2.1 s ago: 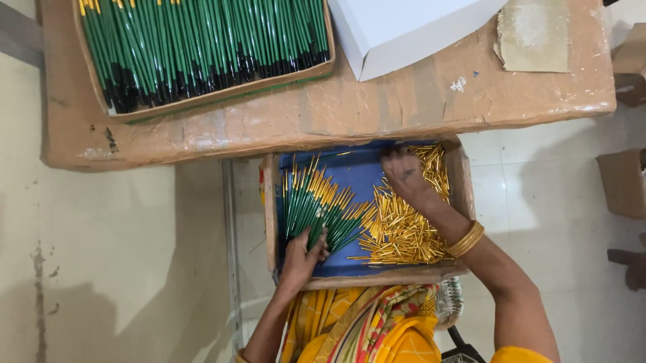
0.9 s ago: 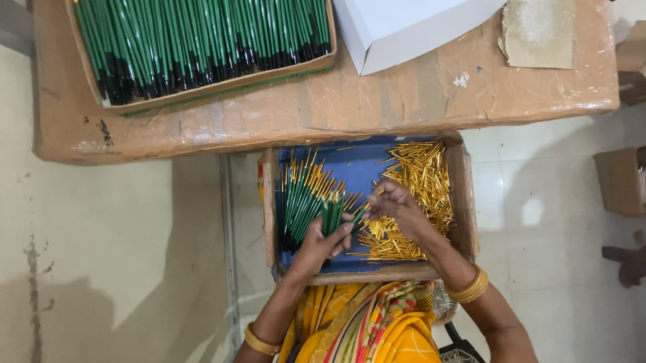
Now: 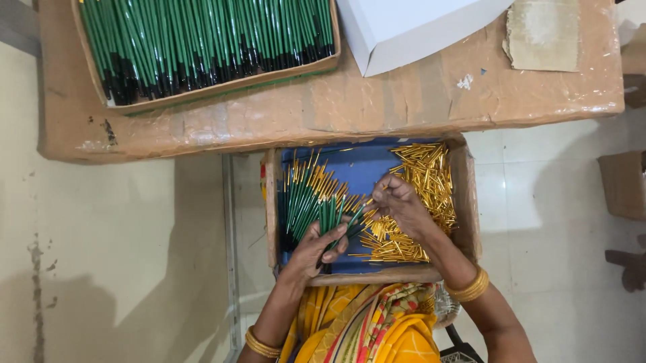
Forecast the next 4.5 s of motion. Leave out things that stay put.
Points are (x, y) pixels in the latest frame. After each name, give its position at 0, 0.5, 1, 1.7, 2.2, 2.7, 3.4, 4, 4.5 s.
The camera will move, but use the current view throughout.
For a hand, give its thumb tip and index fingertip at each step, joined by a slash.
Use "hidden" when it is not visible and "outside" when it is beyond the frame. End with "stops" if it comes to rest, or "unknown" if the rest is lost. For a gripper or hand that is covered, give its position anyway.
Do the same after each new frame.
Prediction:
small bunch of green brush handles: (329, 218) (325, 227) (321, 218) (336, 218) (320, 225) (334, 218) (326, 230) (330, 222) (342, 226)
gold brush tip: hidden hidden (390, 162) (381, 196) hidden hidden hidden hidden hidden
left hand: (341, 226)/(349, 220) (325, 236)/(317, 219) (335, 226)/(340, 212) (354, 226)/(358, 217) (319, 237)/(319, 215) (346, 227)/(356, 219) (323, 241)/(319, 218) (346, 229)/(357, 223) (333, 234)/(335, 216)
right hand: (377, 192)/(377, 193) (400, 184)/(389, 174) (393, 167)/(395, 161) (380, 192)/(380, 194) (388, 179)/(391, 169) (381, 190)/(377, 191) (381, 171)/(389, 163) (382, 191)/(380, 193) (377, 187)/(374, 187)

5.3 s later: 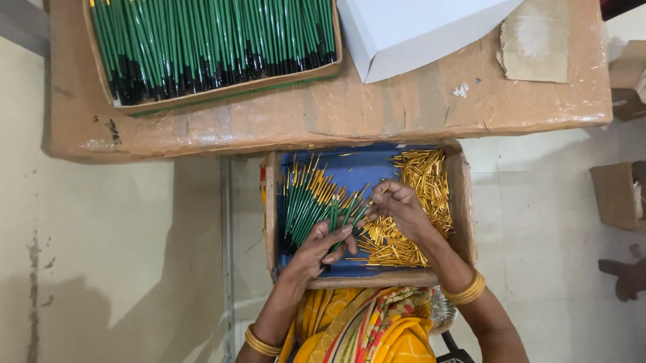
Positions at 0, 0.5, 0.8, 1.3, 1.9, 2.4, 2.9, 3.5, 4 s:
small bunch of green brush handles: (336, 219) (339, 226) (323, 230) (333, 223) (318, 233) (333, 227) (340, 226) (326, 224) (342, 233)
gold brush tip: hidden hidden hidden hidden hidden (382, 185) (370, 207) hidden hidden
left hand: (348, 227)/(360, 225) (336, 231)/(335, 218) (327, 237)/(332, 232) (345, 229)/(356, 225) (326, 231)/(329, 225) (337, 231)/(349, 223) (348, 232)/(350, 232) (325, 234)/(325, 219) (337, 232)/(350, 231)
right hand: (378, 195)/(375, 197) (371, 193)/(369, 192) (394, 169)/(393, 167) (379, 193)/(377, 197) (398, 174)/(397, 163) (382, 187)/(381, 185) (364, 208)/(364, 211) (386, 165)/(384, 158) (370, 196)/(369, 198)

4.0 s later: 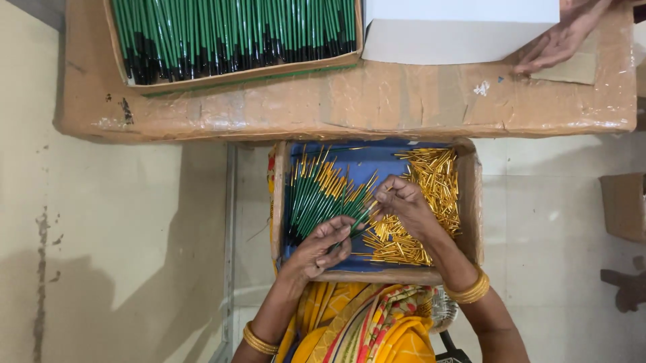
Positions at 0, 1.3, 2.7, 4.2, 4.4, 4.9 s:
left hand: (346, 226)/(359, 226) outside outside outside outside outside
right hand: (381, 192)/(380, 194) (368, 198)/(359, 178) outside outside outside outside

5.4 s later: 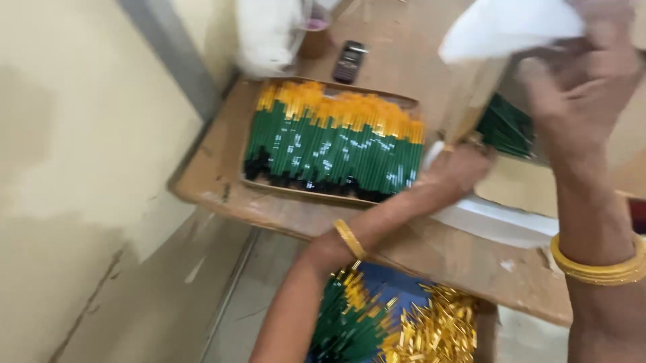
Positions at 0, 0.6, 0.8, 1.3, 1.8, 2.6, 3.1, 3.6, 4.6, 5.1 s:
open brown cardboard carton: (525, 126) (517, 98) (508, 110) (521, 104) (587, 120) (577, 104) (573, 101) (575, 104) (576, 108) (567, 110)
white plastic bag: (510, 28) (282, 22) (298, 29) (307, 19) (279, 21) stops
large bundle of green brush handles: (508, 128) (508, 128) (508, 128) (508, 128) (508, 128) (508, 128) (532, 117) (529, 125) (518, 129) (539, 139)
left hand: (477, 163)/(480, 156) (450, 164)/(457, 152) (441, 180)/(449, 164) (430, 258)/(446, 230) (479, 166)/(493, 153) (467, 166)/(500, 144) (464, 170)/(502, 145) (466, 170)/(503, 147) (466, 169)/(504, 143) (472, 169)/(506, 149)
right hand: (543, 56)/(562, 24) (275, 41)/outside (268, 66)/(287, 52) (274, 84)/(292, 57) (546, 92)/(554, 98) (570, 133)/(591, 119) (489, 132)/(506, 131) (499, 145)/(507, 125) (486, 150)/(491, 126) (487, 149)/(501, 144)

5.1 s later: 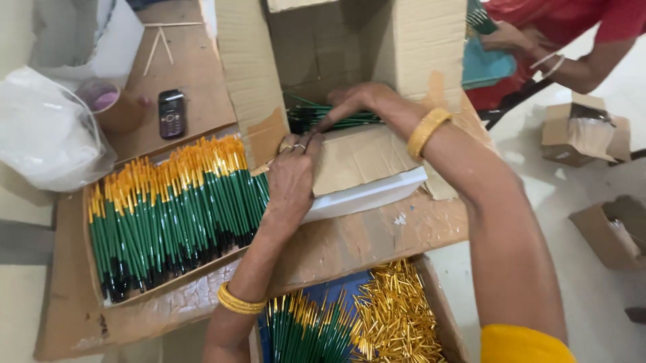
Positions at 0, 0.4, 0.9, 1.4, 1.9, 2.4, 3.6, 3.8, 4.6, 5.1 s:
open brown cardboard carton: (338, 76) (342, 69) (351, 63) (334, 65) (320, 62) stops
large bundle of green brush handles: (333, 115) (335, 108) (331, 104) (375, 67) (366, 275) (358, 260) (318, 348) (319, 341) (329, 323) (331, 325)
handful of green brush handles: hidden hidden hidden hidden hidden hidden (354, 325) (354, 323) (446, 90) hidden
left hand: (303, 170)/(317, 137) (303, 172)/(315, 135) (304, 165)/(315, 133) (293, 147)/(308, 124) (388, 261)/(356, 198) (383, 253)/(348, 219) (339, 327)/(331, 319) (340, 326)/(334, 317) (344, 329)/(340, 310) unknown
right hand: (320, 131)/(338, 113) (339, 124)/(331, 109) (343, 121)/(340, 108) (381, 83)/(381, 51) (353, 239)/(360, 205) (341, 228)/(345, 206) (347, 337)/(344, 339) (346, 335)/(342, 333) (444, 111)/(448, 92) (376, 38)/(374, 22)

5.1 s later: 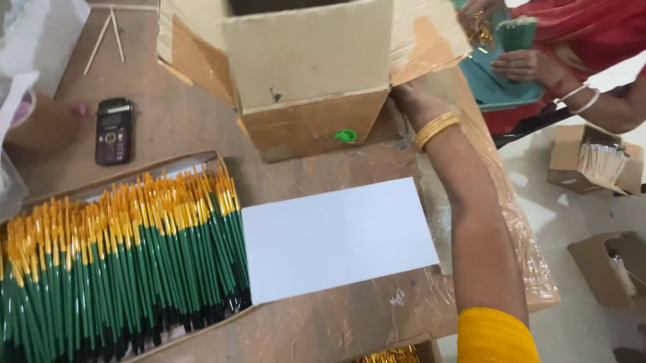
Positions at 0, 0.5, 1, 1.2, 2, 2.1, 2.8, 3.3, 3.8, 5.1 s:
right hand: (385, 69)/(385, 51) (496, 245)/(482, 231) outside outside outside/(343, 362) outside outside outside outside outside

